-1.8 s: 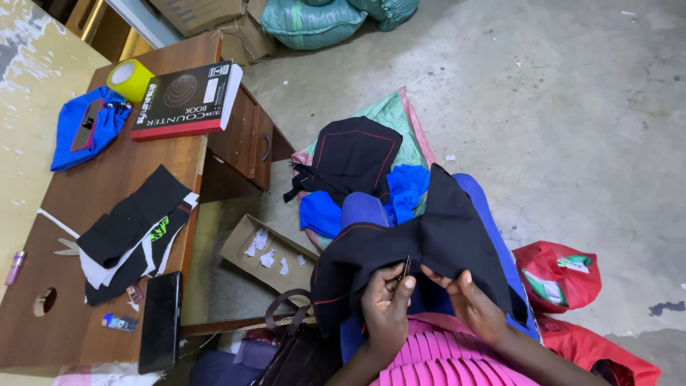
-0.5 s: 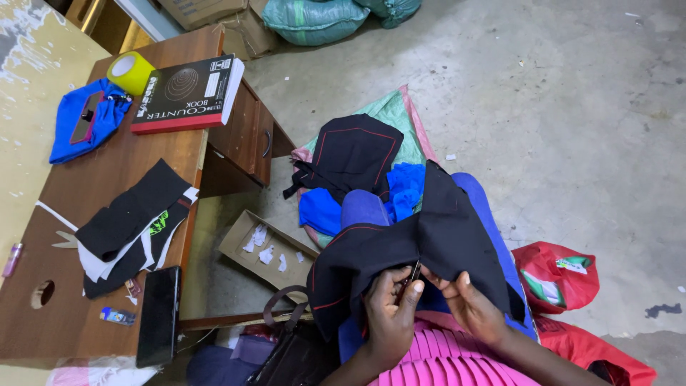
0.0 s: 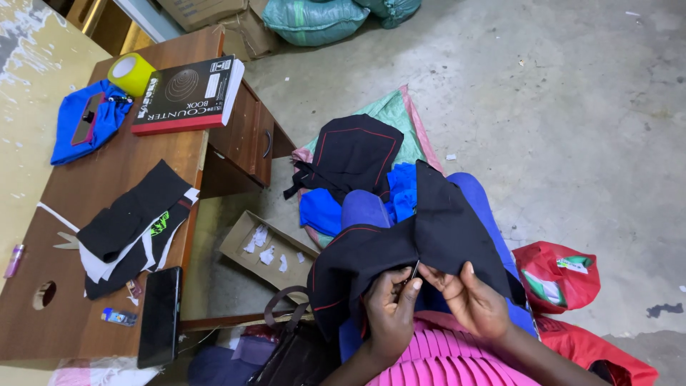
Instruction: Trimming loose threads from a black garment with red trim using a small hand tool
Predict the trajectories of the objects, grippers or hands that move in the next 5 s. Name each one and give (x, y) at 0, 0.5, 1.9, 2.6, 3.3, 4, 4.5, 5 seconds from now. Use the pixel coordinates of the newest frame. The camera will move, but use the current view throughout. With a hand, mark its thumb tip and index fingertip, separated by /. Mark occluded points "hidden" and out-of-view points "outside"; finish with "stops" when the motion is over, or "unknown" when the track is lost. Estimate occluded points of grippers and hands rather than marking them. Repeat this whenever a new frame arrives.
black garment with red trim: (416, 242) (416, 240) (398, 240) (401, 242) (416, 242) stops
small thread snips: (413, 273) (415, 277) (388, 260) (411, 277) stops
left hand: (416, 283)/(411, 274) (419, 288)/(414, 276) (391, 265)/(390, 259) (415, 283)/(411, 276) stops
right hand: (467, 262)/(434, 253) (470, 260)/(440, 248) (461, 249)/(447, 270) (466, 245)/(455, 266) (476, 264)/(449, 289) (475, 267)/(452, 293) (475, 265)/(453, 291) (472, 274)/(433, 262)

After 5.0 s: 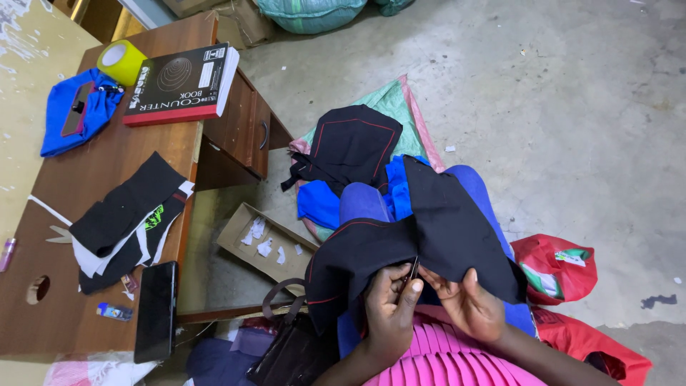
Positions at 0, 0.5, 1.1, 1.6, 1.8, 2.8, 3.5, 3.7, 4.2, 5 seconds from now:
black garment with red trim: (416, 238) (413, 237) (397, 238) (397, 241) (403, 245) (417, 234) stops
small thread snips: (413, 270) (401, 267) (371, 264) (363, 260) (380, 265) (415, 272) (417, 273) stops
left hand: (415, 284)/(411, 269) (402, 279)/(400, 270) (382, 259)/(376, 245) (379, 253)/(375, 260) (392, 259)/(389, 264) (416, 284)/(412, 271) (418, 284)/(414, 272) (418, 284)/(415, 271) (420, 286)/(418, 275) (418, 284)/(418, 279)
right hand: (471, 269)/(431, 257) (471, 262)/(447, 287) (468, 248)/(463, 279) (474, 247)/(458, 260) (426, 266)/(449, 269) (438, 245)/(427, 264) (442, 252)/(430, 266) (443, 253)/(431, 266) (445, 255)/(434, 269) (444, 258)/(433, 271)

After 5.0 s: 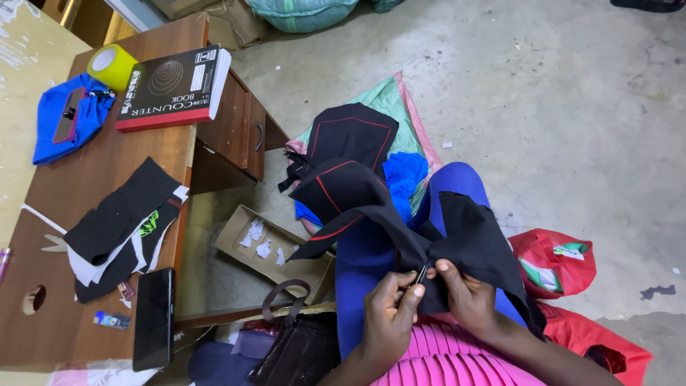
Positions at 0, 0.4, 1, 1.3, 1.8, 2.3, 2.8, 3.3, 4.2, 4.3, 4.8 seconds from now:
black garment with red trim: (416, 238) (416, 240) (413, 235) (412, 231) (416, 223) (420, 225) (405, 198) (406, 220) (429, 266) (433, 262) (442, 264)
small thread snips: (419, 278) (419, 277) (414, 281) (411, 278) (404, 276) (383, 273) hidden hidden (361, 274) (376, 282) (455, 323)
left hand: (417, 287)/(417, 281) (419, 288)/(418, 279) (419, 291)/(415, 279) (410, 286)/(411, 275) (406, 286)/(411, 277) (398, 278)/(396, 271) (377, 240)/(368, 233) (414, 321)/(397, 321) (386, 277)/(387, 259) (405, 294)/(406, 268) (447, 299)/(451, 299)
right hand: (443, 260)/(432, 273) (448, 258)/(434, 273) (453, 250)/(425, 271) (438, 249)/(426, 273) (415, 266)/(437, 269) (422, 265)/(422, 284) (403, 241)/(404, 206) (437, 233)/(423, 223) (438, 302)/(432, 297) (436, 309)/(431, 304) (427, 281)/(428, 278)

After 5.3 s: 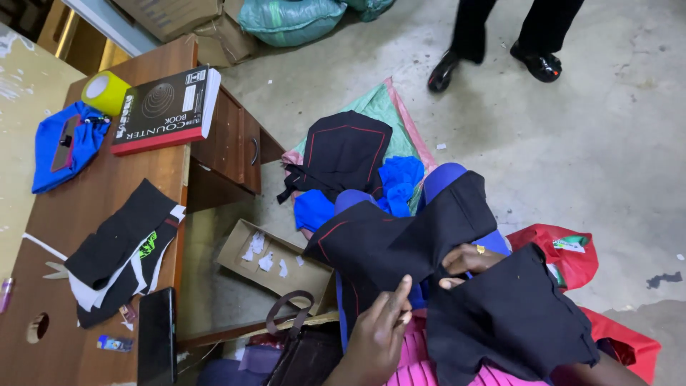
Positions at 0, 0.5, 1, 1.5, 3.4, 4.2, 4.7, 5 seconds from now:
small thread snips: (438, 305) (422, 284) (419, 284) (421, 286) (422, 286) (418, 293) (420, 287) (420, 286)
left hand: (406, 314)/(407, 278) (425, 305)/(420, 275) (425, 301)/(416, 274) (421, 295)/(419, 282) (425, 300)/(422, 280) stops
right hand: (442, 283)/(446, 279) (447, 278)/(443, 271) (441, 280)/(440, 274) (442, 279)/(441, 272) (437, 283)/(432, 270) (422, 276)/(418, 265) (426, 277)/(422, 266) (431, 281)/(428, 270)

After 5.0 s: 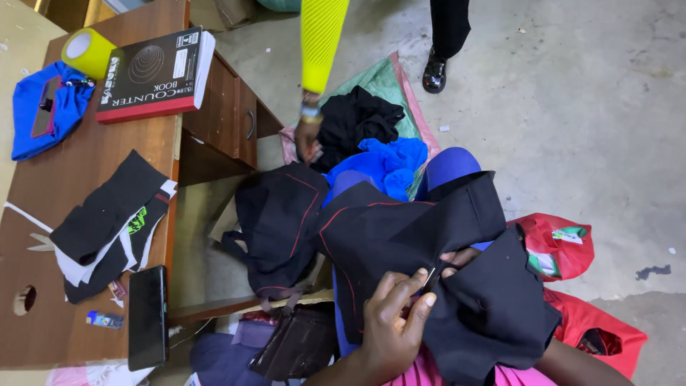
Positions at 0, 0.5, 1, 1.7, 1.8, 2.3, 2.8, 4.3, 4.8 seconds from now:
right hand: (433, 271)/(430, 260) (440, 271)/(438, 259) (432, 267)/(430, 257) (447, 273)/(445, 264) (447, 275)/(446, 267) (449, 281)/(448, 273) (451, 284)/(448, 276) (452, 286)/(442, 277) (461, 290)/(448, 282)

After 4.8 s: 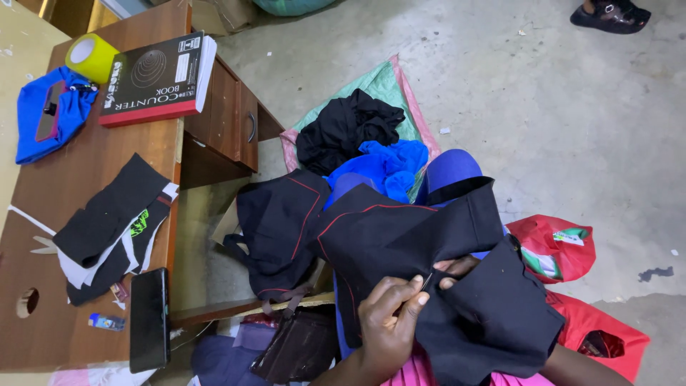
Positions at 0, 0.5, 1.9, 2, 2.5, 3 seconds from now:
black garment with red trim: (429, 263) (439, 267) (419, 244) (416, 245) (405, 249) (415, 237)
small thread snips: (426, 282) (385, 254) (397, 257) (389, 261) (311, 246) hidden
left hand: (423, 293)/(422, 286) (416, 265)/(398, 239) (404, 268)/(402, 244) (410, 267)/(394, 241) (332, 238)/(328, 234) (392, 254)/(397, 251)
right hand: (463, 291)/(449, 283) (445, 261)/(438, 258) (470, 222)/(470, 210) (440, 228)/(438, 220) (451, 234)/(465, 246) (457, 261)/(463, 268)

